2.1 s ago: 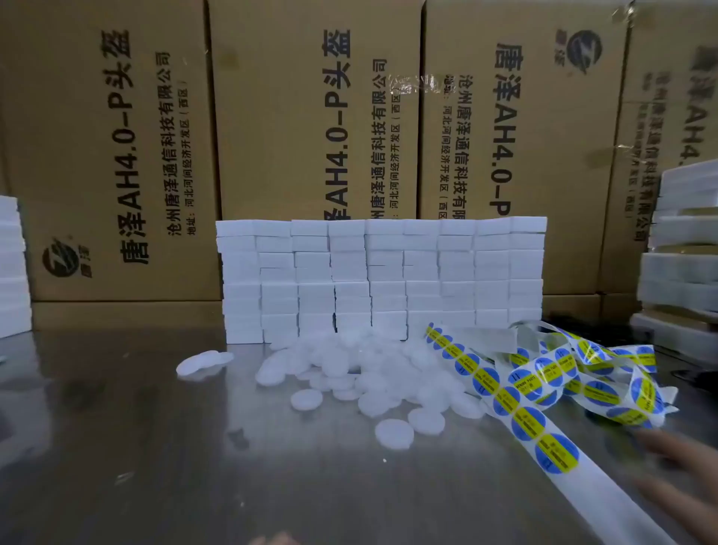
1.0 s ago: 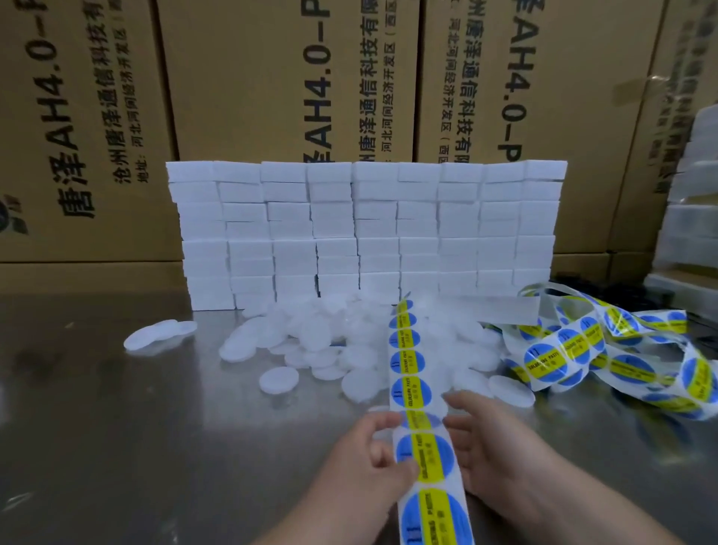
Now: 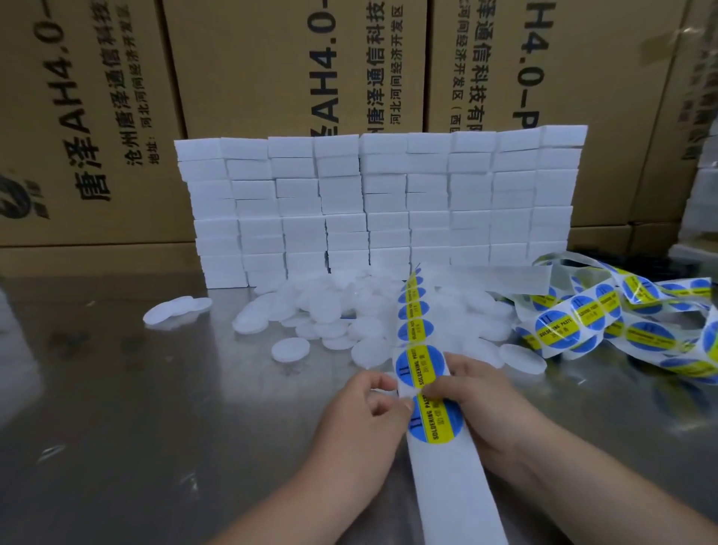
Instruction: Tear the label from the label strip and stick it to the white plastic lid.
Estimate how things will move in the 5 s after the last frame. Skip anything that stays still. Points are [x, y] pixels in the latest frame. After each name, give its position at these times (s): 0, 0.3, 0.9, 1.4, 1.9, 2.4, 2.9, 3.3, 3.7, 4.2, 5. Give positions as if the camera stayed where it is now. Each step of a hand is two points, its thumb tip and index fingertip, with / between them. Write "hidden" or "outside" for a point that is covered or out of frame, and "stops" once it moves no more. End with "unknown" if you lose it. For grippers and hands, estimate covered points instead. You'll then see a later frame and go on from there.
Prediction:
long strip of blue and yellow labels: [418, 354] [452, 335] [446, 345] [446, 344] [431, 347] [421, 355] [424, 355] [419, 358] [443, 352] [425, 349] [425, 349]
white plastic lid: [393, 388] [393, 388] [395, 395] [381, 399] [387, 417] [380, 436] [378, 439] [358, 417] [346, 407] [363, 404] [367, 379]
round blue and yellow label: [434, 417] [456, 378] [450, 386] [450, 389] [442, 389] [404, 364] [405, 379] [382, 360] [362, 344] [397, 348] [428, 351]
round blue and yellow label: [420, 366] [454, 334] [446, 346] [444, 347] [432, 344] hidden hidden hidden hidden hidden hidden
left hand: [406, 396]/[397, 387] [381, 376]/[387, 360] [404, 379]/[403, 362] [403, 400]/[388, 351] [429, 402]/[426, 386] [406, 382]/[408, 345] [423, 398]/[413, 346] [374, 354]/[375, 385] [350, 343]/[354, 377] [393, 354]/[373, 380] [387, 355]/[382, 337]
right hand: [417, 391]/[397, 372] [444, 353]/[437, 337] [442, 354]/[432, 349] [441, 354]/[432, 349] [422, 349]/[425, 370] [417, 413]/[381, 378] [404, 392]/[395, 393] [429, 397]/[417, 398] [451, 365]/[451, 302] [433, 361]/[420, 381] [438, 352]/[441, 369]

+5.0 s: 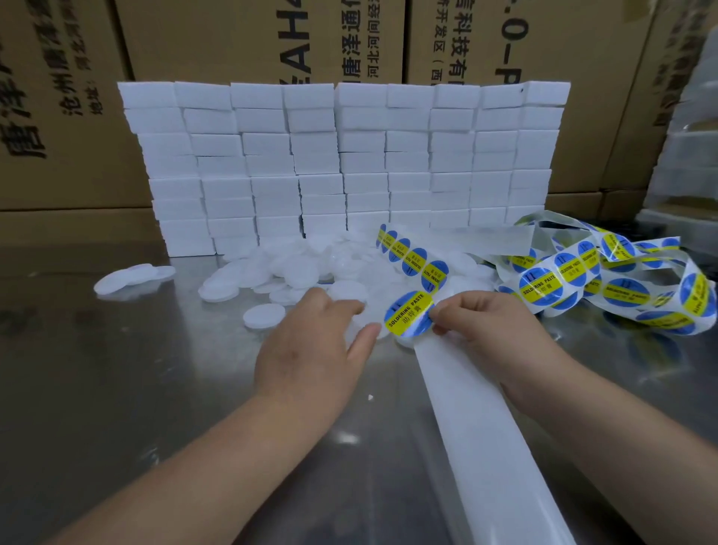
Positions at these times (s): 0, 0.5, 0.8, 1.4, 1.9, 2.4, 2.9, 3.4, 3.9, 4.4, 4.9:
white plastic lid: [348, 339] [349, 326] [354, 332] [366, 340] [369, 342] [371, 342] [372, 342] [376, 344] [371, 337] [378, 346] [372, 367]
round blue and yellow label: [409, 315] [371, 341] [368, 343] [369, 345] [371, 347] [372, 346] [373, 346] [377, 347] [373, 340] [379, 349] [372, 369]
left hand: [371, 313]/[365, 296] [344, 315]/[354, 284] [345, 303]/[367, 287] [372, 318]/[374, 291] [375, 321]/[376, 293] [375, 322]/[376, 293] [377, 322]/[378, 294] [381, 323]/[384, 295] [371, 309]/[375, 284] [373, 317]/[389, 295] [366, 315]/[378, 325]
right hand: [425, 309]/[429, 326] [393, 333]/[391, 344] [390, 333]/[388, 341] [392, 330]/[391, 345] [391, 330]/[397, 355] [392, 329]/[403, 354] [394, 328]/[402, 353] [394, 328]/[405, 351] [390, 319]/[413, 348] [381, 345]/[406, 361] [379, 332]/[405, 374]

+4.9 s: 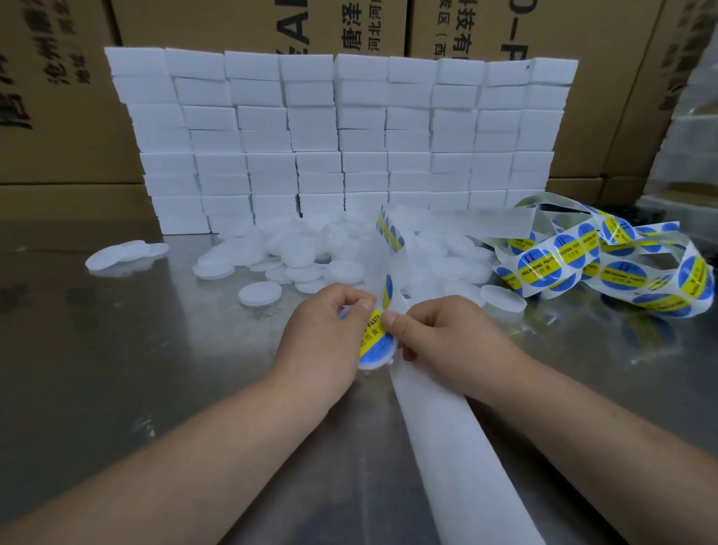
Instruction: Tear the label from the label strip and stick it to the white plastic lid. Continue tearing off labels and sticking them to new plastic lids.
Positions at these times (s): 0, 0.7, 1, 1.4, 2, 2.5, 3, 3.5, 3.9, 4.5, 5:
long strip of blue and yellow labels: [398, 290] [421, 289] [425, 292] [414, 293] [414, 287] [410, 296] [395, 303] [402, 309] [392, 308] [392, 308] [408, 299]
white plastic lid: [370, 340] [356, 378] stops
white plastic lid: hidden [369, 301] [369, 301] [369, 301] [358, 273] [367, 290] [367, 316] [366, 322] [338, 307] [350, 315] [315, 294]
round blue and yellow label: [371, 338] [356, 374] [353, 379] stops
round blue and yellow label: [388, 290] hidden hidden hidden hidden [403, 266] [385, 291] [391, 304] [372, 300] [375, 301] [345, 275]
round blue and yellow label: hidden [426, 251] [425, 252] [421, 251] [427, 250] hidden hidden hidden [415, 269] stops
left hand: [364, 292]/[376, 302] [357, 309]/[371, 303] [353, 305]/[374, 294] [351, 297]/[360, 278] [357, 277]/[359, 277] [384, 284]/[394, 238] [384, 309]/[389, 273] [400, 320]/[387, 296] [356, 293]/[354, 276] [368, 301]/[373, 293] [330, 274]/[333, 282]
right hand: [377, 308]/[403, 351] [425, 301]/[409, 251] [426, 323]/[416, 313] [409, 314]/[392, 298] [406, 317]/[393, 287] [412, 348]/[376, 299] [389, 333]/[370, 311] [394, 319]/[391, 327] [402, 324]/[388, 328] [398, 328]/[376, 316] [413, 305]/[414, 277]

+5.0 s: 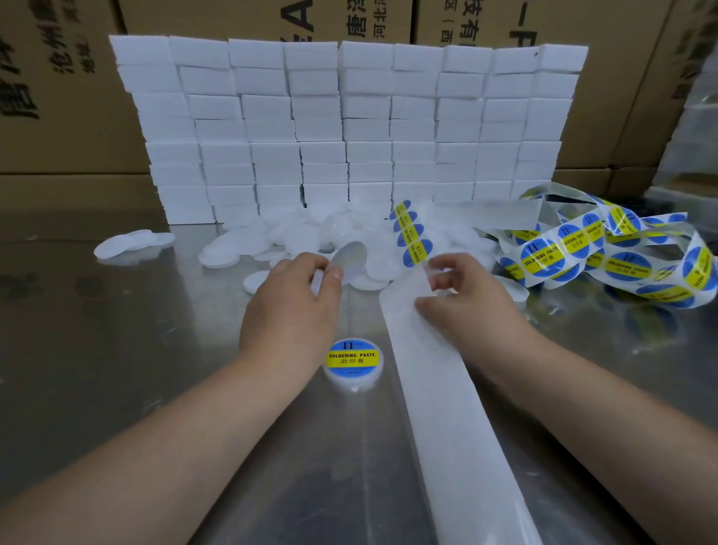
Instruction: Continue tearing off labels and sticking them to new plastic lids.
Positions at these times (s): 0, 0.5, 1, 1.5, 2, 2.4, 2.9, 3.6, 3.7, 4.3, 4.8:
long strip of blue and yellow labels: [409, 287] [424, 278] stops
white plastic lid: [319, 281] [329, 286] [347, 291] [329, 288] [351, 303] [358, 305] [360, 307] [334, 288] [340, 293] [372, 315] [366, 324]
round blue and yellow label: [348, 263] [364, 273] [390, 291] [373, 299] [362, 309] [363, 310] [363, 310] [336, 291] [342, 295] [373, 316] [367, 325]
round blue and yellow label: [417, 253] [423, 266] stops
left hand: [333, 261]/[336, 270] [350, 268]/[344, 269] [370, 291]/[355, 264] [328, 248]/[343, 236] [356, 265]/[378, 261] [380, 289]/[385, 260] [383, 291]/[386, 265] [351, 263]/[344, 241] [355, 265]/[350, 249] [385, 281]/[394, 286] [357, 273]/[364, 300]
right hand: [415, 293]/[416, 265] [437, 295]/[403, 293] [408, 272]/[406, 303] [390, 295]/[387, 303] [381, 303]/[380, 311] [381, 304]/[377, 311] [379, 302]/[378, 309] [383, 298]/[386, 317] [379, 293]/[387, 319] [383, 297]/[402, 329] [387, 284]/[391, 333]

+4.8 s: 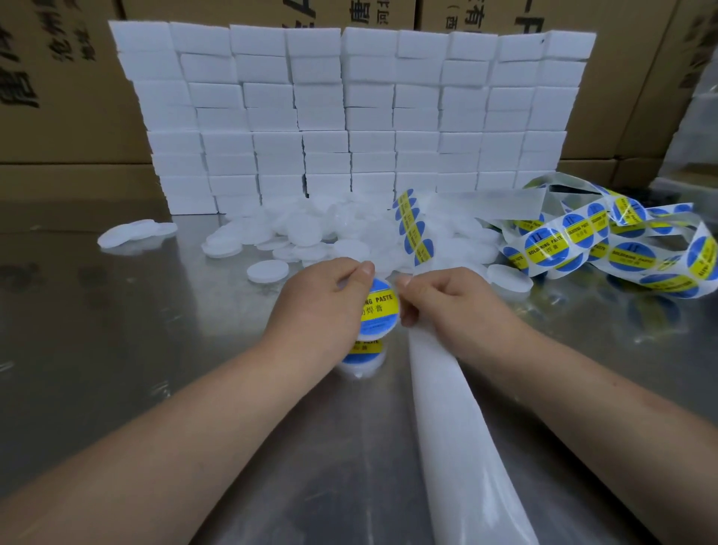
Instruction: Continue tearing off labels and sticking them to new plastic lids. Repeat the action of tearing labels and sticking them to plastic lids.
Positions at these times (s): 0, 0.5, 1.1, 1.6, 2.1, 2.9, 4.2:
long strip of blue and yellow labels: [424, 266] [425, 276] [420, 279] [429, 281] [431, 282] [407, 296] [409, 300]
white plastic lid: [371, 308] [379, 353] [367, 374] stops
white plastic lid: [409, 291] [409, 291] [377, 317] [363, 321] [369, 313] [353, 288] [369, 304]
round blue and yellow label: [374, 308] [380, 349] [368, 371] stops
round blue and yellow label: [423, 253] [421, 267] [418, 262] [423, 264] [433, 273] [396, 270] [392, 294]
left hand: [362, 261]/[368, 287] [368, 286]/[377, 287] [357, 293]/[379, 283] [367, 309]/[358, 293] [380, 316]/[363, 286] [383, 272]/[366, 287] [411, 302]/[405, 264]
right hand: [391, 272]/[395, 319] [429, 296]/[409, 260] [433, 300]/[406, 258] [426, 272]/[458, 242] [429, 299]/[430, 287] [403, 300]/[378, 290] [401, 300]/[382, 305]

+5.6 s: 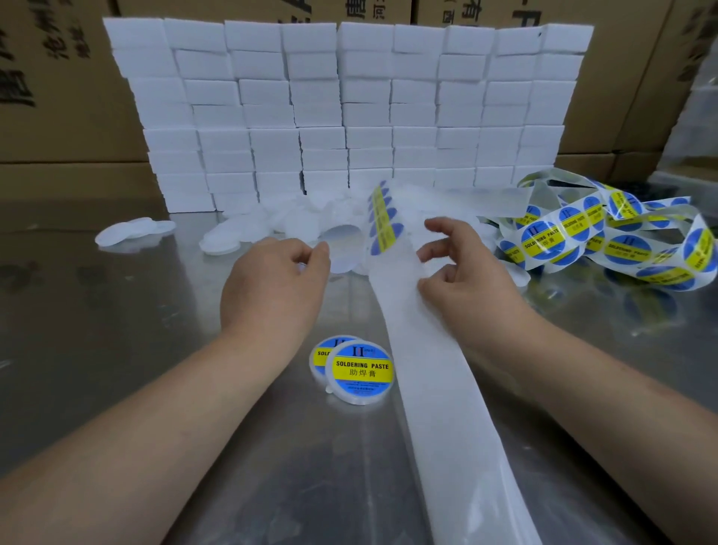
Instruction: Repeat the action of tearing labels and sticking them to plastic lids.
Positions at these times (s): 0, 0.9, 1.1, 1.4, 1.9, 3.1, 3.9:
long strip of blue and yellow labels: [396, 275] [394, 309] stops
white plastic lid: hidden [334, 275] [325, 273] [343, 268] [353, 274] [350, 266] [383, 287]
round blue and yellow label: [341, 248] [399, 257] [393, 263] [369, 284] [367, 278] [354, 267] [384, 287]
left hand: [315, 238]/[314, 277] [372, 257]/[348, 267] [316, 238]/[330, 238] [330, 261]/[343, 242] [345, 244]/[363, 233] [352, 246]/[354, 218] [385, 265]/[399, 249]
right hand: [422, 277]/[417, 223] [416, 258]/[412, 274] [407, 262]/[407, 276] [384, 285]/[385, 292] [382, 286]/[380, 285] [383, 287]/[383, 295] [389, 272]/[413, 311]

